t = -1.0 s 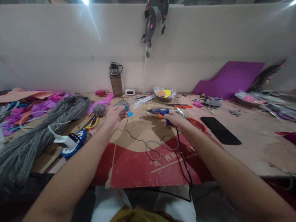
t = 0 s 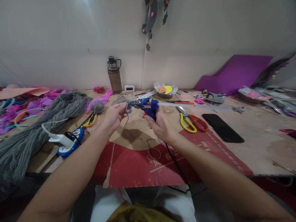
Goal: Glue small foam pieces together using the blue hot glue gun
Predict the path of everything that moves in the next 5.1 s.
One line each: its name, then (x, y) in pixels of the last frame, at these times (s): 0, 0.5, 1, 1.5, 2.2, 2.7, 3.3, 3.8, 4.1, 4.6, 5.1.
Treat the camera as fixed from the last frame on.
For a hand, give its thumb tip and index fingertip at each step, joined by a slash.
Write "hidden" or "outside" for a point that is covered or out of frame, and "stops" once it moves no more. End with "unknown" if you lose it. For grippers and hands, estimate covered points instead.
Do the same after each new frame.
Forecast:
blue hot glue gun: (149, 107) (149, 107) (150, 108) (150, 107) (149, 107) (155, 111) (160, 115) (164, 115) stops
left hand: (127, 104)/(127, 105) (129, 104)/(128, 106) (129, 104)/(128, 106) (129, 104)/(127, 106) (129, 104)/(128, 107) (127, 104)/(126, 105) (124, 102)/(124, 102) (127, 105)/(128, 105) (130, 105)/(130, 106) (132, 105)/(131, 107) (133, 107)/(131, 108)

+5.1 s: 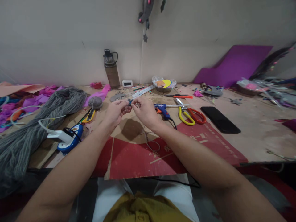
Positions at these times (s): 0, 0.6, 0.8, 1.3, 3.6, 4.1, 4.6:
small blue and gray foam star: (130, 102) (130, 104) (131, 105) (134, 104) (136, 106) (137, 106) (136, 113)
right hand: (133, 104)/(132, 106) (133, 104)/(134, 105) (133, 103)/(134, 101) (136, 103)/(135, 104) (138, 105)/(142, 108) (139, 105)/(142, 108) (137, 111)/(139, 114)

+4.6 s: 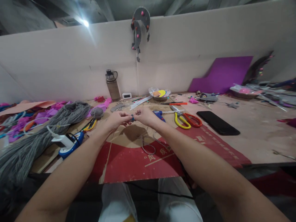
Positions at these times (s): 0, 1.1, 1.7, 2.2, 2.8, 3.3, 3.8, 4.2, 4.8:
blue hot glue gun: (159, 115) (159, 115) (159, 115) (156, 114) (153, 114) (141, 101) (137, 106) stops
small blue and gray foam star: (132, 118) (125, 110) (110, 109) (111, 108) (120, 107) (121, 107) (123, 109) stops
gray yarn strand: (145, 146) (145, 146) (135, 145) (143, 162) (141, 166) stops
left hand: (133, 117)/(132, 119) (124, 109)/(124, 111) (108, 108)/(107, 107) (111, 107)/(110, 107) (118, 107)/(118, 107) (119, 107)/(119, 108) (121, 108)/(121, 108) stops
right hand: (134, 117)/(136, 119) (130, 118)/(129, 123) (116, 129)/(116, 135) (130, 119)/(136, 129) (156, 119)/(157, 119) (140, 111)/(140, 105) (138, 114)/(137, 107) stops

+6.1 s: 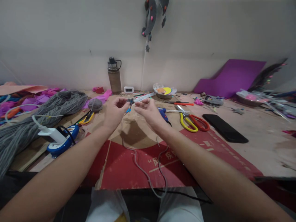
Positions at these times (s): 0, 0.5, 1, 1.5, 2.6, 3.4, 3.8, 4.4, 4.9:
small blue and gray foam star: (131, 102) (133, 104) (134, 105) (137, 107) (136, 109) (136, 108) (138, 109) (141, 112) (138, 112)
left hand: (130, 103)/(129, 103) (133, 105)/(130, 105) (133, 106)/(131, 107) (137, 107)/(136, 107) (136, 110)/(136, 111) (136, 108)/(136, 109) (139, 109)/(138, 110) (140, 113)/(140, 110) (138, 112)/(136, 113)
right hand: (136, 107)/(144, 102) (139, 108)/(139, 109) (138, 110)/(139, 108) (140, 107)/(142, 110) (138, 109)/(141, 110) (139, 108)/(141, 111) (140, 108)/(140, 108) (143, 112)/(145, 114) (141, 112)/(141, 110)

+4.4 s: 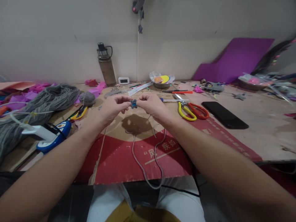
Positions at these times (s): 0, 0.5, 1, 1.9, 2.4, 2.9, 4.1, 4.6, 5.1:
small blue and gray foam star: (134, 104) (130, 103) (130, 102) (133, 102) (136, 102) (137, 102) (131, 106) (126, 100) (122, 97)
left hand: (133, 104)/(133, 101) (131, 103)/(129, 105) (132, 101)/(129, 102) (130, 97)/(132, 100) (117, 102)/(112, 103) (122, 102)/(124, 103) (130, 107)/(129, 108) (127, 99)/(125, 100) (121, 97)/(120, 97)
right hand: (136, 103)/(139, 105) (134, 103)/(134, 101) (133, 101)/(136, 104) (137, 100)/(138, 103) (140, 101)/(145, 103) (139, 100)/(144, 102) (134, 106)/(134, 103) (131, 111)/(129, 116) (121, 127)/(127, 126)

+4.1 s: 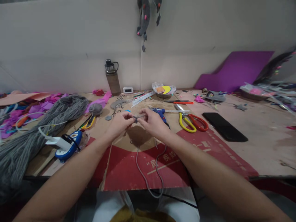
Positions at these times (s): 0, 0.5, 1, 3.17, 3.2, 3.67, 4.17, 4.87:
blue hot glue gun: (160, 115) (160, 115) (160, 115) (164, 99) (164, 98) (161, 105) (157, 106) (151, 108)
small blue and gray foam star: (136, 118) (131, 113) (128, 110) (132, 108) (132, 108) (134, 110) (132, 109) (131, 108)
left hand: (135, 119)/(135, 121) (132, 112)/(131, 113) (127, 109)/(126, 110) (131, 109)/(131, 108) (131, 109)/(131, 108) (134, 110)/(134, 109) (131, 108)/(131, 107) (132, 107)/(131, 107)
right hand: (139, 119)/(139, 116) (136, 123)/(134, 127) (127, 138)/(133, 137) unknown

